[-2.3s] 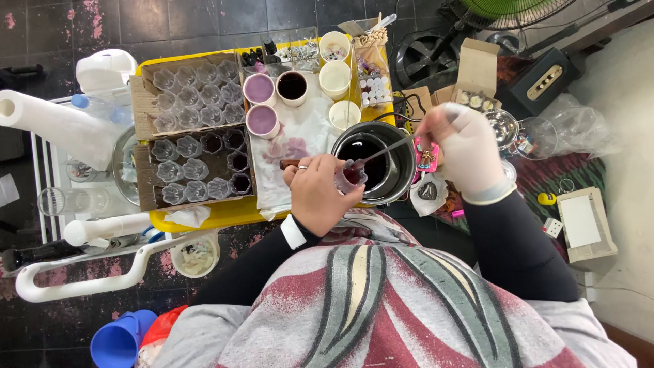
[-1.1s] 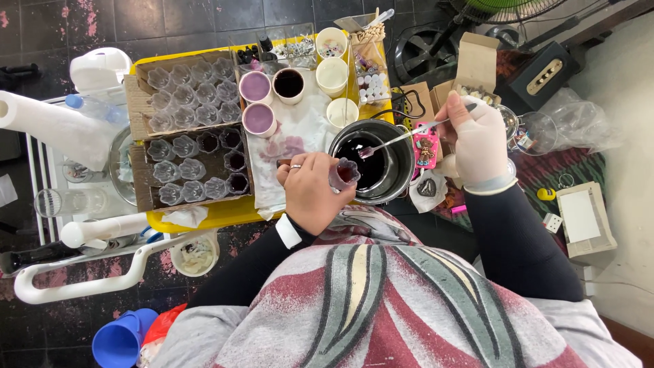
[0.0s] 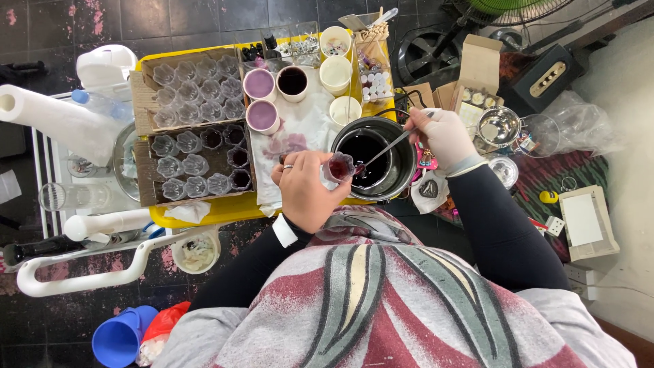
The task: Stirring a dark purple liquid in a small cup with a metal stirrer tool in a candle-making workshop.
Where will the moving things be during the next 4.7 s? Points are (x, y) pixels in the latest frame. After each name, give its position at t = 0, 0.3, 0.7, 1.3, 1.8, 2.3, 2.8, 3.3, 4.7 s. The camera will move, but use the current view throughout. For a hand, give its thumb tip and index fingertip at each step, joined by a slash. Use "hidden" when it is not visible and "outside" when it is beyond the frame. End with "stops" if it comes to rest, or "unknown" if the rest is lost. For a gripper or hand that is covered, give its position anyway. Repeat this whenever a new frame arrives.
small clear faceted cup: (338, 169) (341, 170) (347, 168) (332, 168) (350, 170) (336, 170) (332, 173) (354, 170) (353, 167)
long metal stirring spoon: (389, 146) (403, 132) (400, 142) (389, 138) (400, 141) (400, 134) (392, 143) (394, 149) (398, 137)
left hand: (347, 180)/(331, 158) (349, 180)/(334, 160) (357, 179)/(336, 157) (343, 178)/(322, 159) (356, 183)/(341, 161) (348, 180)/(327, 159) (342, 184)/(323, 163) (363, 182)/(345, 159) (359, 182)/(343, 158)
right hand: (415, 110)/(408, 129) (444, 91)/(434, 111) (447, 126)/(438, 139) (402, 105)/(399, 125) (436, 99)/(425, 122) (430, 103)/(423, 117) (422, 99)/(417, 121) (430, 129)/(424, 138) (445, 95)/(435, 120)

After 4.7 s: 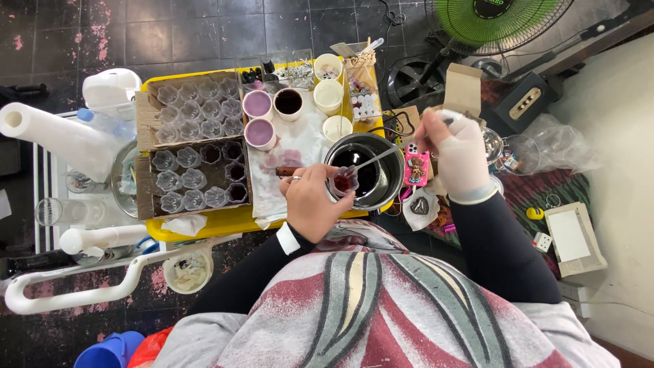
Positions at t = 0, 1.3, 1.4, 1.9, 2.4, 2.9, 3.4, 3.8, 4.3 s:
long metal stirring spoon: (386, 152) (370, 212) (366, 213) (374, 209) (378, 200) (389, 187) (403, 180) (396, 174) (384, 179)
left hand: (350, 195)/(334, 172) (349, 187)/(327, 172) (351, 186)/(327, 171) (349, 190)/(327, 170) (357, 194)/(338, 169) (362, 200)/(348, 173) stops
right hand: (428, 114)/(420, 137) (401, 254)/(394, 239) (393, 262)/(390, 248) (404, 250)/(400, 244) (390, 223)/(396, 214) (407, 220)/(411, 205) (437, 198)/(437, 185) (425, 182)/(432, 177) (411, 203)/(417, 192)

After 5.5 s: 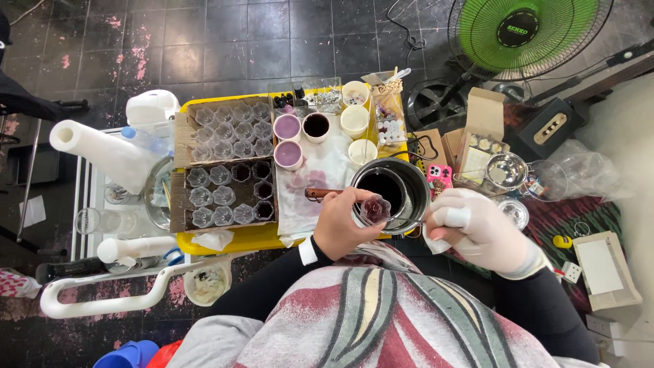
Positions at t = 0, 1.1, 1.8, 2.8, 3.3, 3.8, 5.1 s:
small clear faceted cup: (374, 211) (373, 206) (367, 205) (373, 203) (353, 214) (319, 220) (331, 210)
long metal stirring spoon: (411, 220) (422, 197) (416, 188) (430, 194) (421, 197) (441, 194) (438, 197)
left hand: (380, 224)/(372, 198) (380, 221)/(370, 193) (372, 217)/(359, 192) (380, 218)/(364, 187) (363, 228)/(345, 197) (330, 229)/(316, 211) (334, 225)/(316, 203)
right hand: (428, 239)/(433, 233) (465, 191)/(454, 200) (437, 185)/(430, 191) (471, 179)/(456, 189) (453, 181)/(442, 191) (478, 180)/(468, 190) (475, 184)/(463, 194)

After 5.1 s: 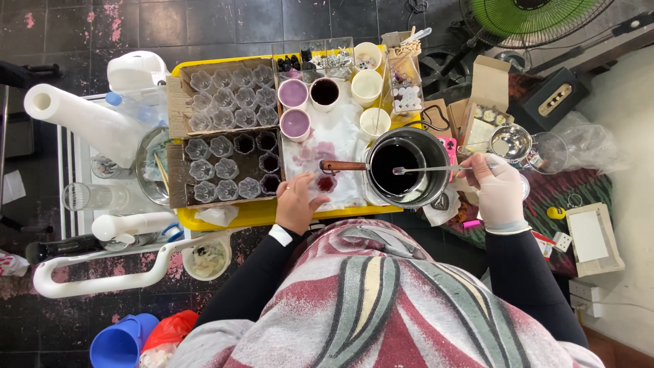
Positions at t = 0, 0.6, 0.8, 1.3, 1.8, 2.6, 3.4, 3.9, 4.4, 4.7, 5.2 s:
long metal stirring spoon: (437, 169) (428, 173) (435, 173) (439, 172) (410, 195) (411, 199) (406, 201) (410, 199) (414, 199) (417, 195) (429, 171)
left hand: (329, 198)/(310, 176) (354, 196)/(311, 156) (366, 199)/(326, 153) (383, 201)/(359, 125) (378, 180)/(358, 106) (385, 181)/(344, 103) (392, 185)/(356, 106) (388, 188)/(349, 103) (388, 186)/(382, 150) (385, 188)/(380, 175) (381, 195)/(334, 146)
right hand: (477, 155)/(463, 166) (467, 174)/(455, 179) (471, 170)/(458, 178) (471, 177)/(461, 179) (428, 229)/(430, 224) (431, 232)/(436, 228) (429, 236)/(435, 233) (431, 232)/(437, 228) (434, 230)/(442, 229) (439, 229)/(445, 230) (458, 193)/(450, 195)

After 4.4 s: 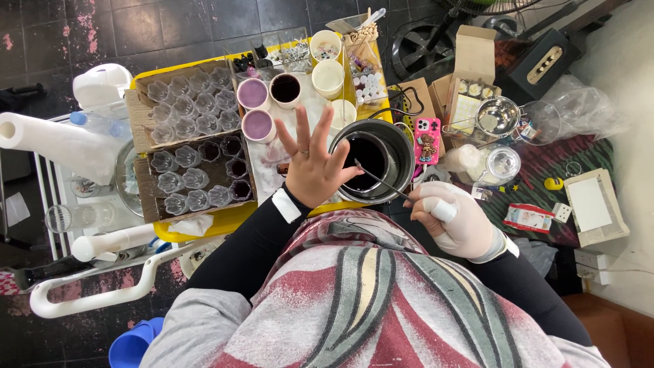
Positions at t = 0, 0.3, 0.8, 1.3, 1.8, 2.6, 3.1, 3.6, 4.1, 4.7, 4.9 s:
small clear faceted cup: (294, 182) (294, 182) (294, 182) (294, 182) (294, 182) (294, 182) (294, 182) (294, 182) (290, 183) (306, 202) (314, 194)
long metal stirring spoon: (388, 186) (390, 182) (404, 155) (397, 151) (398, 149) (398, 151) (393, 150) (386, 160) (388, 162) (402, 152) (404, 153)
left hand: (365, 175)/(345, 141) (362, 177)/(347, 166) (357, 185)/(293, 142) (302, 202)/(257, 174) (292, 208)/(265, 188) (275, 198)/(273, 204) (270, 202)/(270, 208) (310, 190)/(289, 172) (305, 191)/(289, 175) (320, 215)/(301, 191) (331, 204)/(310, 181)
right hand: (411, 215)/(419, 213) (415, 214)/(422, 214) (435, 174)/(428, 177) (432, 143)/(418, 151) (432, 138)/(419, 148) (427, 139)/(415, 150) (421, 137)/(409, 148) (405, 168)/(404, 167) (405, 168)/(406, 171) (427, 142)/(421, 150) (425, 135)/(417, 147)

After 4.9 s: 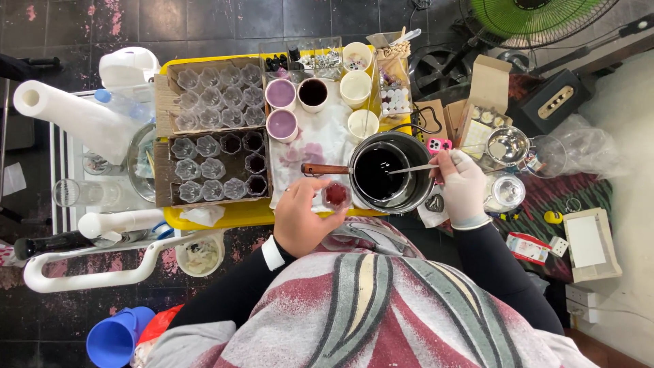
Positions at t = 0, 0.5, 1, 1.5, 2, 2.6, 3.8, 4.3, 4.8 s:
small clear faceted cup: (335, 195) (365, 176) (380, 172) (363, 169) (362, 172) (370, 171) (375, 171) (369, 168) (368, 174)
long metal stirring spoon: (419, 168) (429, 161) (429, 173) (429, 160) (422, 164) (427, 162) (417, 165) (412, 161) (427, 151)
left hand: (343, 209)/(327, 183) (369, 192)/(361, 163) (386, 186)/(376, 158) (371, 181)/(357, 157) (366, 183)/(358, 158) (374, 185)/(364, 156) (378, 185)/(368, 158) (375, 181)/(363, 155) (371, 187)/(360, 162)
right hand: (442, 153)/(432, 163) (480, 149)/(469, 157) (469, 176)/(459, 179) (466, 151)/(454, 161) (466, 144)/(453, 156) (476, 159)/(463, 167) (462, 161)/(451, 168) (435, 143)/(427, 155) (471, 128)/(458, 141)

